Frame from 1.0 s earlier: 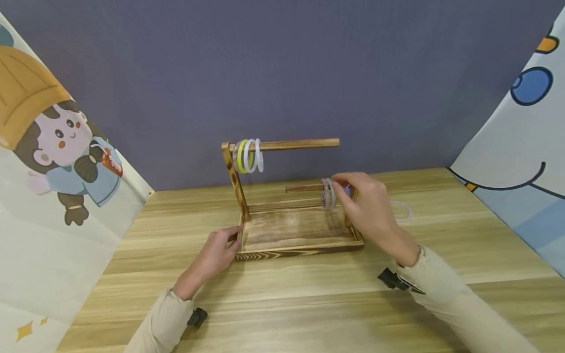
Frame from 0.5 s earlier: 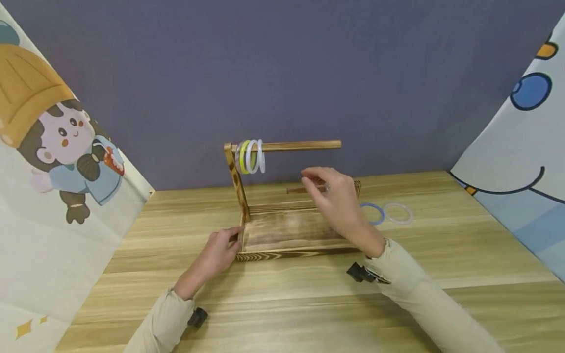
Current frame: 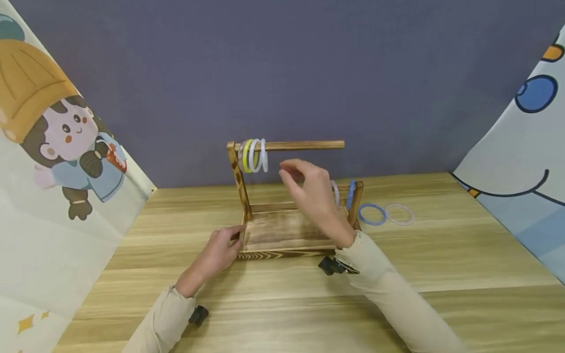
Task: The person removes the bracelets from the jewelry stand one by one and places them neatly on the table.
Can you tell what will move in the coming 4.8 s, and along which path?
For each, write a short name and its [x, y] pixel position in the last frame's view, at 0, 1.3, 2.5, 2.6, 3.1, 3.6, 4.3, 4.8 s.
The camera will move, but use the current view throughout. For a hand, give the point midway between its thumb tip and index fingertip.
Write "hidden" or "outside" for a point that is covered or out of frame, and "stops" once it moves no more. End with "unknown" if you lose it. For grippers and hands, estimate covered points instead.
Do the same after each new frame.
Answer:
white bracelet: [264, 155] [265, 156] [285, 154] [286, 154] [297, 154] [307, 154] [320, 154] [330, 154]
right hand: [282, 168] [265, 169] [287, 161] [288, 161] [300, 162] [312, 161] [325, 161] [333, 160]

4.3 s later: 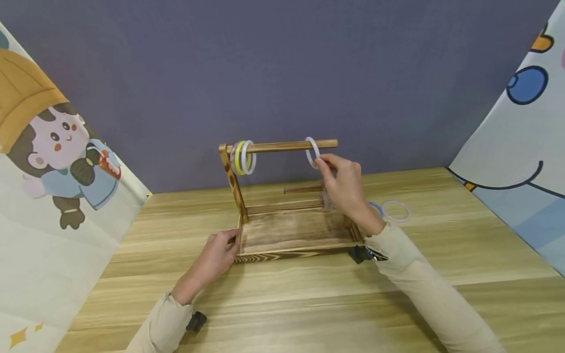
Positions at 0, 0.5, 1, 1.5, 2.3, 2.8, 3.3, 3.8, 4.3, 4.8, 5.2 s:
white bracelet: [313, 153] [322, 153] [331, 151] [341, 152] [365, 166] [375, 173] [383, 183] [392, 187] [409, 187] [420, 194] [426, 199]
right hand: [318, 160] [326, 159] [337, 156] [348, 157] [378, 167] [392, 171] [399, 180] [411, 184] [429, 182] [440, 190] [446, 197]

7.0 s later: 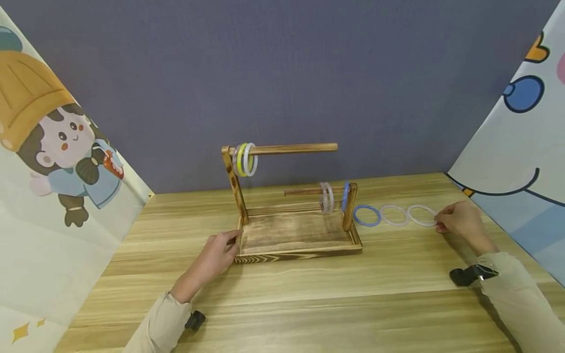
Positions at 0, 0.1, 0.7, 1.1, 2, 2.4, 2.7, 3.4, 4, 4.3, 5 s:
white bracelet: [251, 160] [251, 160] [251, 160] [251, 160] [251, 160] [251, 160] [251, 160] [251, 160] [251, 159] [261, 158] [267, 157]
right hand: [442, 219] [442, 219] [437, 207] [425, 194] [358, 190] [315, 187] [285, 183] [254, 175] [251, 174] [261, 167] [271, 164]

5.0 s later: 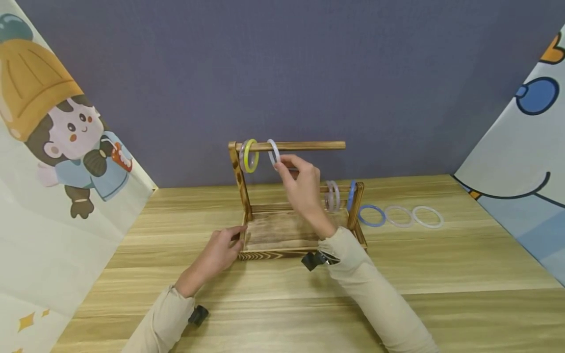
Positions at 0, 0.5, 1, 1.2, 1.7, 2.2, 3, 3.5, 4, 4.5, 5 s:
white bracelet: [274, 154] [276, 154] [277, 154] [282, 154] [292, 154] [301, 153] [316, 153] [325, 153] [337, 153] [349, 154] [369, 162]
right hand: [278, 161] [280, 159] [282, 159] [286, 159] [297, 159] [307, 158] [321, 159] [331, 159] [343, 160] [357, 160] [378, 167]

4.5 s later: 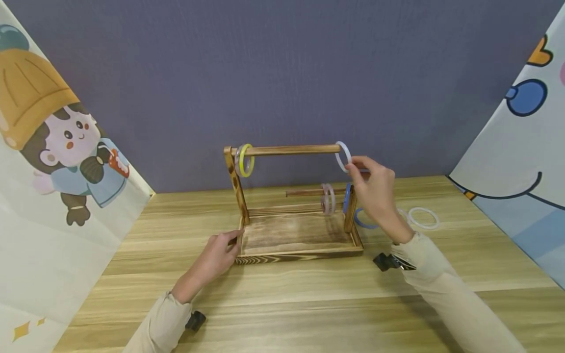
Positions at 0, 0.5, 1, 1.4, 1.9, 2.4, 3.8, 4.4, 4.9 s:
white bracelet: [343, 157] [364, 164] [368, 180] [375, 200] [377, 219] [376, 231] [375, 239] stops
right hand: [351, 162] [372, 169] [381, 181] [392, 197] [391, 215] [389, 226] [387, 238] [389, 237] [391, 229]

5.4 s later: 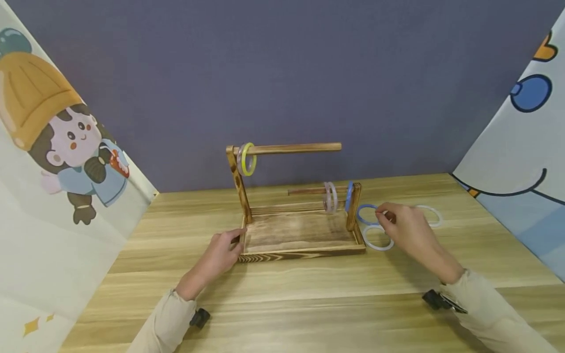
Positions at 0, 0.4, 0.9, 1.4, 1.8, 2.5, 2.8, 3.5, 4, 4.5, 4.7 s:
right hand: [381, 215] [358, 200] [318, 189] [295, 180] [275, 174] [249, 167] [244, 167] [247, 169] [251, 168] [257, 165] [259, 165]

